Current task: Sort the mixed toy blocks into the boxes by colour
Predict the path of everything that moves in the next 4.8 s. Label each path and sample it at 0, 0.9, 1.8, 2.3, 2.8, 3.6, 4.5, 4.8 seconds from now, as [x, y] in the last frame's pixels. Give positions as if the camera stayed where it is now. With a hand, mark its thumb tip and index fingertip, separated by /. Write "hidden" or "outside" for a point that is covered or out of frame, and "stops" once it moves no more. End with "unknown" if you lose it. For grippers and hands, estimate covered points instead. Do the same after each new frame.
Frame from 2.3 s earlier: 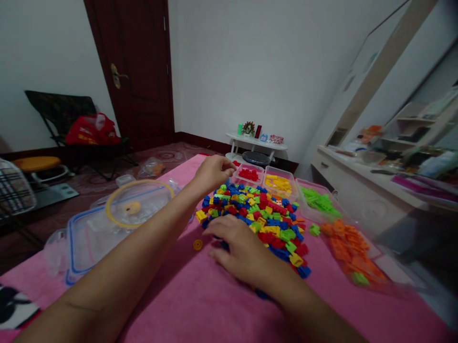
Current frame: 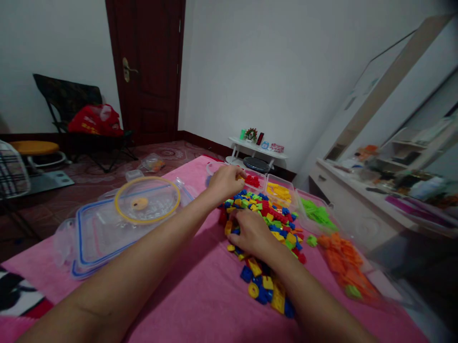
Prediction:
handful of yellow blocks: hidden [267, 212] [274, 213] [281, 212] [284, 193] hidden hidden hidden
right hand: [233, 233]/[232, 224] [264, 219]/[265, 208] [276, 205]/[273, 205] [282, 203]/[281, 201] unknown

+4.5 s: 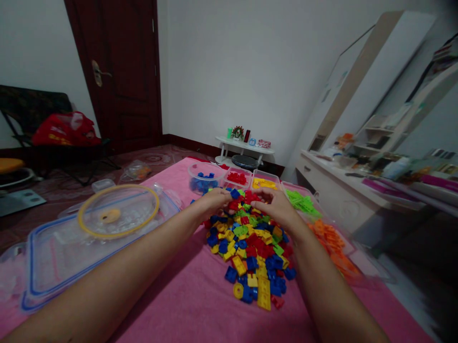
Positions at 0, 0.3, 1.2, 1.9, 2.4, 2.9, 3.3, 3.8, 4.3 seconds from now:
handful of red blocks: [251, 198] [249, 198] [232, 208] [241, 170] hidden hidden hidden hidden hidden
left hand: [236, 200]/[236, 206] [230, 199]/[226, 201] [236, 188]/[242, 200] [246, 159]/[245, 163] [250, 180]/[247, 183] [208, 204]/[214, 201] [210, 210]/[212, 206] [230, 225]/[238, 221] [229, 223]/[239, 223]
right hand: [252, 204]/[249, 197] [247, 204]/[245, 196] [243, 195]/[246, 188] [291, 181]/[288, 182] [268, 193]/[265, 194] [250, 213]/[238, 205] [241, 219]/[233, 217] [275, 217]/[266, 216] [261, 225]/[260, 226]

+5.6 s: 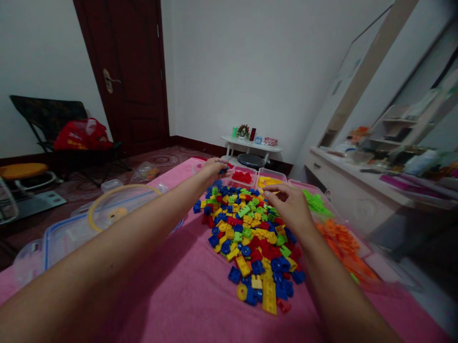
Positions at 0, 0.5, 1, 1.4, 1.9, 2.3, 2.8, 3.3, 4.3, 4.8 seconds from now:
handful of yellow blocks: hidden hidden hidden hidden [242, 199] [248, 202] [254, 200] [275, 177] hidden hidden
left hand: [228, 168]/[230, 162] [221, 170]/[225, 165] [238, 210]/[247, 208] [238, 209]/[246, 206] [245, 204]/[245, 200] [256, 196]/[252, 204] [256, 201]/[253, 208] [245, 194]/[246, 190] [228, 212]/[234, 208] [227, 242]/[227, 226]
right hand: [267, 193]/[263, 192] [256, 208]/[251, 208] [250, 221]/[245, 217] [261, 226]/[255, 222] [257, 211]/[255, 216] [253, 202]/[251, 196] [247, 208]/[246, 201] [271, 177]/[276, 167] [246, 244]/[237, 233] [252, 232]/[248, 223]

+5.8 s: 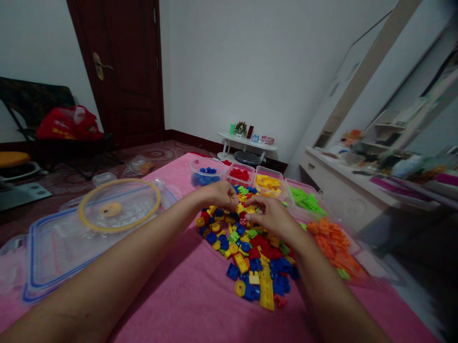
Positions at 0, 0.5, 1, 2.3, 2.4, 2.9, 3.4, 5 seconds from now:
handful of yellow blocks: [250, 209] [255, 201] [244, 203] hidden hidden hidden hidden hidden
left hand: [234, 209]/[235, 210] [251, 192]/[248, 199] [249, 184]/[255, 199] [317, 194]/[325, 188] unknown
right hand: [247, 216]/[245, 206] [250, 203]/[247, 196] [256, 195]/[255, 185] [358, 169]/[362, 160] [359, 172]/[358, 164] [301, 230]/[294, 222] [283, 211]/[281, 204] [263, 195]/[261, 190]

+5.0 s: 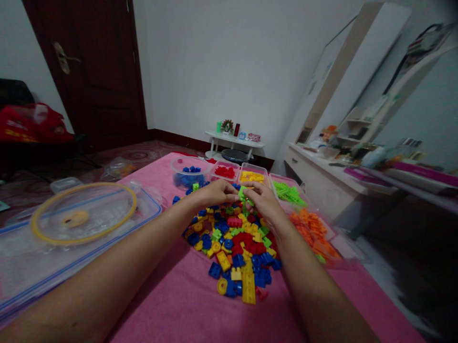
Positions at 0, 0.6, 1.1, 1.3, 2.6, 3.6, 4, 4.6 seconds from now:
handful of green blocks: [244, 194] [274, 187] [294, 182] [288, 192] hidden hidden hidden hidden
handful of green blocks: hidden hidden hidden hidden [237, 203] [242, 193] [261, 200] [255, 203]
left hand: [242, 200]/[235, 205] [239, 191]/[233, 198] [237, 190]/[235, 195] [237, 191]/[234, 196] [226, 202]/[231, 200] [242, 195]/[243, 186] [232, 223]/[237, 215] [238, 200]/[240, 196]
right hand: [243, 190]/[242, 186] [277, 180]/[275, 178] [327, 168]/[301, 174] [333, 165]/[304, 171] [239, 210]/[238, 200] [238, 191]/[238, 186] [250, 204]/[250, 200] [246, 210]/[247, 203]

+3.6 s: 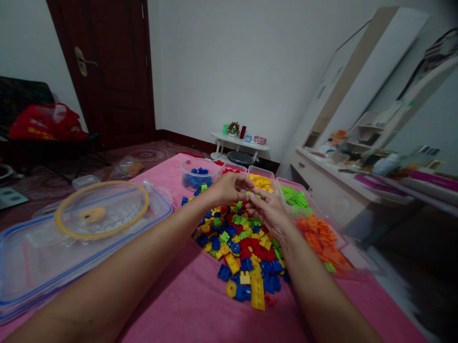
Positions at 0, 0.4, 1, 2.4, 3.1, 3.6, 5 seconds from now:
handful of green blocks: [252, 196] [270, 204] [264, 207] hidden hidden hidden hidden
small red blocks: hidden hidden hidden hidden [247, 215] [246, 206] [238, 169]
left hand: [251, 198]/[253, 190] [241, 226]/[246, 218] [247, 203]/[248, 199] [244, 214]/[246, 212] [231, 224]/[239, 225] [244, 198]/[245, 197] [245, 162]/[244, 167]
right hand: [248, 195]/[247, 190] [259, 208]/[258, 204] [254, 213]/[255, 206] [263, 203]/[261, 202] [252, 220]/[248, 213] [254, 219]/[251, 214] [280, 183]/[281, 180]

